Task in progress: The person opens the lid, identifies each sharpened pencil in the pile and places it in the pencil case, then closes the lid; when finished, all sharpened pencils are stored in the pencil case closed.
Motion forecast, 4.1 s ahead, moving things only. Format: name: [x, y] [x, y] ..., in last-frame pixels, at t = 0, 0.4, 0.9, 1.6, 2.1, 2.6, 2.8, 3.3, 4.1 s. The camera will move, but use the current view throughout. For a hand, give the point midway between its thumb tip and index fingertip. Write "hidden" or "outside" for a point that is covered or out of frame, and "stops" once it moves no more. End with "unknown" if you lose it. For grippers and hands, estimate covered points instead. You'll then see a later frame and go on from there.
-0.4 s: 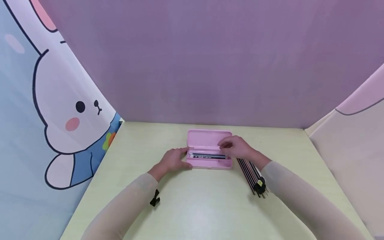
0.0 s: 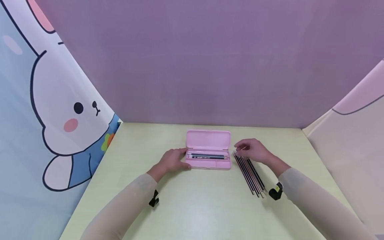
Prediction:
black pencil: hidden [257, 172] [257, 172] [258, 172] [258, 171] [260, 169] [257, 168] [259, 168] [251, 155]
right hand: [235, 150] [250, 157] [252, 162] [252, 163] [251, 163] [252, 158] [252, 157] [253, 161] [246, 147]

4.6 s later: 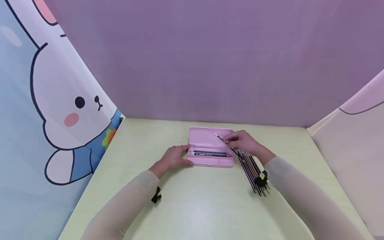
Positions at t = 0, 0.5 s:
black pencil: [229, 146] [211, 150]
right hand: [224, 143] [205, 146]

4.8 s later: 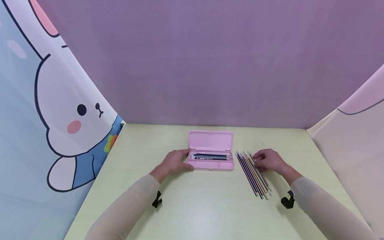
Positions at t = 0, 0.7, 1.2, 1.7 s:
reddish striped pencil: [259, 171] [261, 167] [256, 159] [234, 148]
right hand: [253, 162] [254, 161] [249, 152] [227, 144]

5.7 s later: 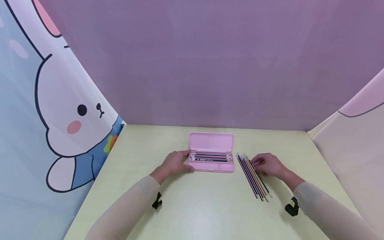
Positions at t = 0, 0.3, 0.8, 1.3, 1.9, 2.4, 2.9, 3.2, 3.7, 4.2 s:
black pencil: [260, 176] [260, 176] [260, 175] [261, 172] [249, 154] [222, 150] [210, 158] stops
right hand: [252, 166] [252, 166] [253, 166] [253, 165] [239, 148] [211, 147] [201, 156] [201, 159] [202, 158] [215, 149]

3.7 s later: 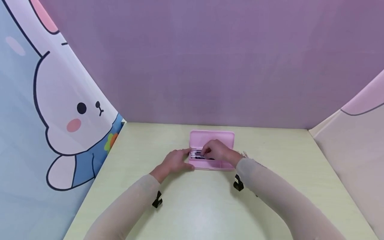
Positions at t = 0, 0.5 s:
right hand: [202, 157] [215, 147]

